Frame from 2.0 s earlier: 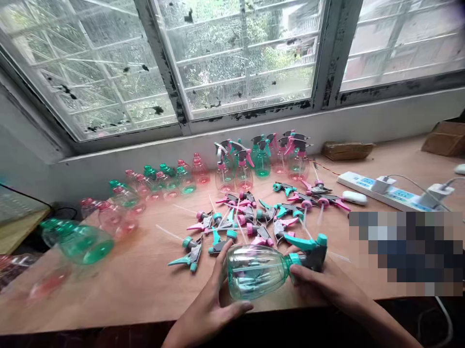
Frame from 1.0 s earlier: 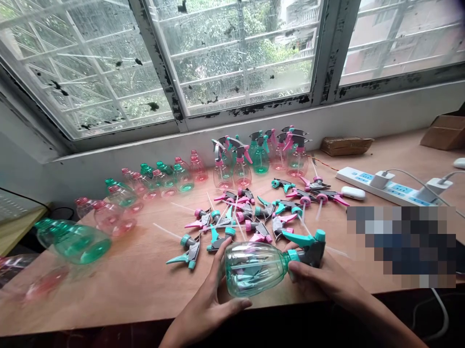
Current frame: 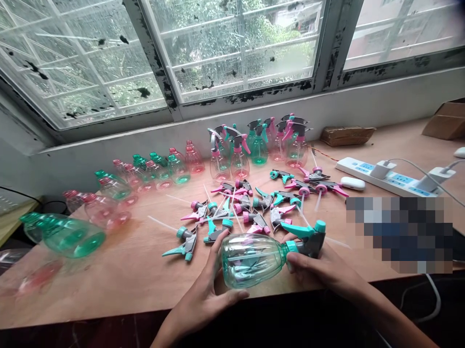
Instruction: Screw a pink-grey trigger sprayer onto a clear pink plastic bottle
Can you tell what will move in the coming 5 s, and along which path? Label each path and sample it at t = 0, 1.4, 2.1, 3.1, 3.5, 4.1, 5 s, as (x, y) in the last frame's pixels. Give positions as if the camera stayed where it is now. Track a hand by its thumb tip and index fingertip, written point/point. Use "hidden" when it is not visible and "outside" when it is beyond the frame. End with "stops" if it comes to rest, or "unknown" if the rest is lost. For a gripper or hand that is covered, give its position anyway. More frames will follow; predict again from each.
left hand: (245, 290)/(228, 230) (246, 290)/(230, 231) (245, 288)/(229, 231) (242, 304)/(223, 232) (242, 291)/(226, 232) (237, 286)/(227, 234) (242, 295)/(227, 232)
right hand: (284, 253)/(290, 269) (285, 254)/(291, 268) (285, 252)/(290, 269) (286, 252)/(299, 273) (286, 247)/(290, 252) (286, 249)/(293, 255) (284, 257)/(290, 259)

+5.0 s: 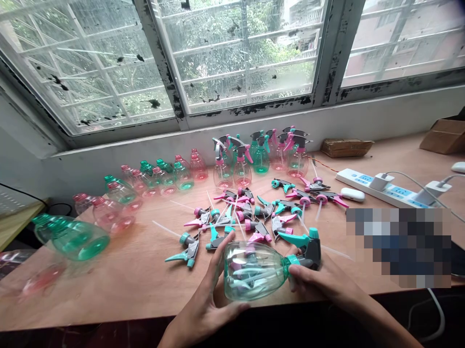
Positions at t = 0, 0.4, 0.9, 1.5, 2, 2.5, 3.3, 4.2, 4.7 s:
left hand: (245, 302)/(231, 238) (241, 304)/(227, 238) (243, 306)/(230, 238) (243, 303)/(233, 242) (245, 301)/(234, 242) (244, 294)/(232, 241) (243, 301)/(226, 237) (242, 298)/(227, 241) (246, 312)/(226, 241)
right hand: (286, 265)/(292, 268) (287, 261)/(292, 272) (287, 260)/(292, 271) (288, 257)/(290, 264) (289, 255)/(293, 259) (289, 258)/(291, 260) (286, 262)/(290, 267) (291, 256)/(293, 281) (291, 257)/(297, 281)

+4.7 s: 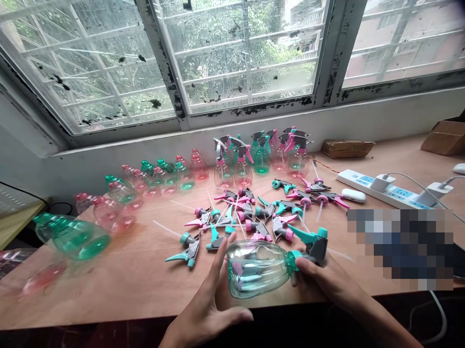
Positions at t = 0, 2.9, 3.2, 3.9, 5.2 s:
clear green bottle with teal-grey sprayer: (265, 268) hidden (260, 164) stops
clear pink plastic bottle: (115, 217) (115, 217) (115, 217) (115, 217) (144, 196)

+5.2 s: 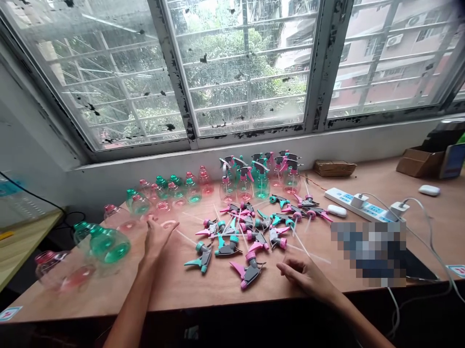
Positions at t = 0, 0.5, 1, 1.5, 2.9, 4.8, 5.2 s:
clear pink plastic bottle: (161, 208) (271, 309) (260, 278) (225, 250) (241, 262) (234, 232) (245, 244)
pink-grey trigger sprayer: (250, 273) (250, 273) (251, 273) (252, 274) (303, 277) (272, 228) (284, 256)
left hand: (170, 214)/(163, 209) outside/(268, 277) (260, 305)/(259, 254) (231, 259)/(215, 236) (247, 281)/(237, 243) unknown
right hand: (276, 263)/(284, 280) (275, 262)/(274, 266) (259, 274)/(250, 267) (266, 268)/(265, 278) (301, 249)/(299, 242) (254, 222)/(260, 222) (273, 244)/(276, 242)

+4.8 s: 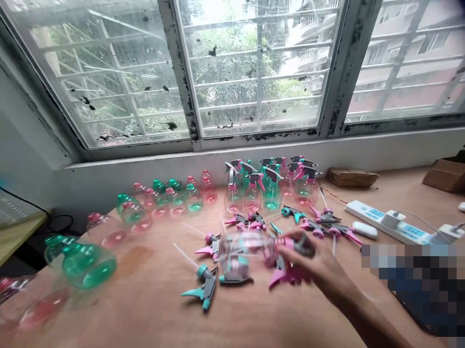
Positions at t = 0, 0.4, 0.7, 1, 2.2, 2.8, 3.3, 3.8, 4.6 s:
clear pink plastic bottle: (246, 254) (259, 273) (264, 292) (259, 295) (262, 277) (261, 274) (259, 279) (256, 280) (262, 279)
pink-grey trigger sprayer: (296, 254) (314, 296) (317, 308) (315, 313) (314, 304) (312, 300) (310, 305) (309, 306) (316, 305)
right hand: (277, 248)/(281, 244) (303, 281)/(303, 274) (297, 292)/(297, 285) (297, 308)/(295, 298) (295, 294)/(292, 287) (294, 290)/(291, 283) (288, 299)/(288, 289) (287, 304)/(287, 289) (295, 297)/(291, 287)

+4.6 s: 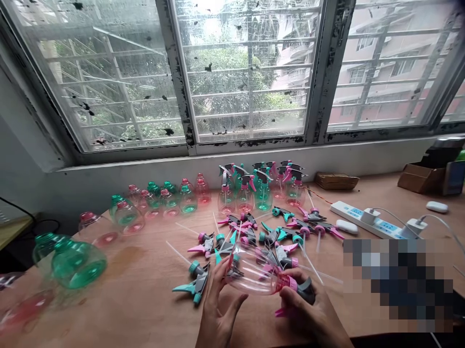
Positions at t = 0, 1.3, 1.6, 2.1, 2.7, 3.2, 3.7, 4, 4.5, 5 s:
right hand: (282, 285)/(280, 280) (279, 288)/(280, 284) (280, 287)/(280, 284) (277, 292)/(278, 287) (275, 292)/(277, 287) (275, 296)/(276, 287) (275, 291)/(276, 286) (279, 285)/(278, 281) stops

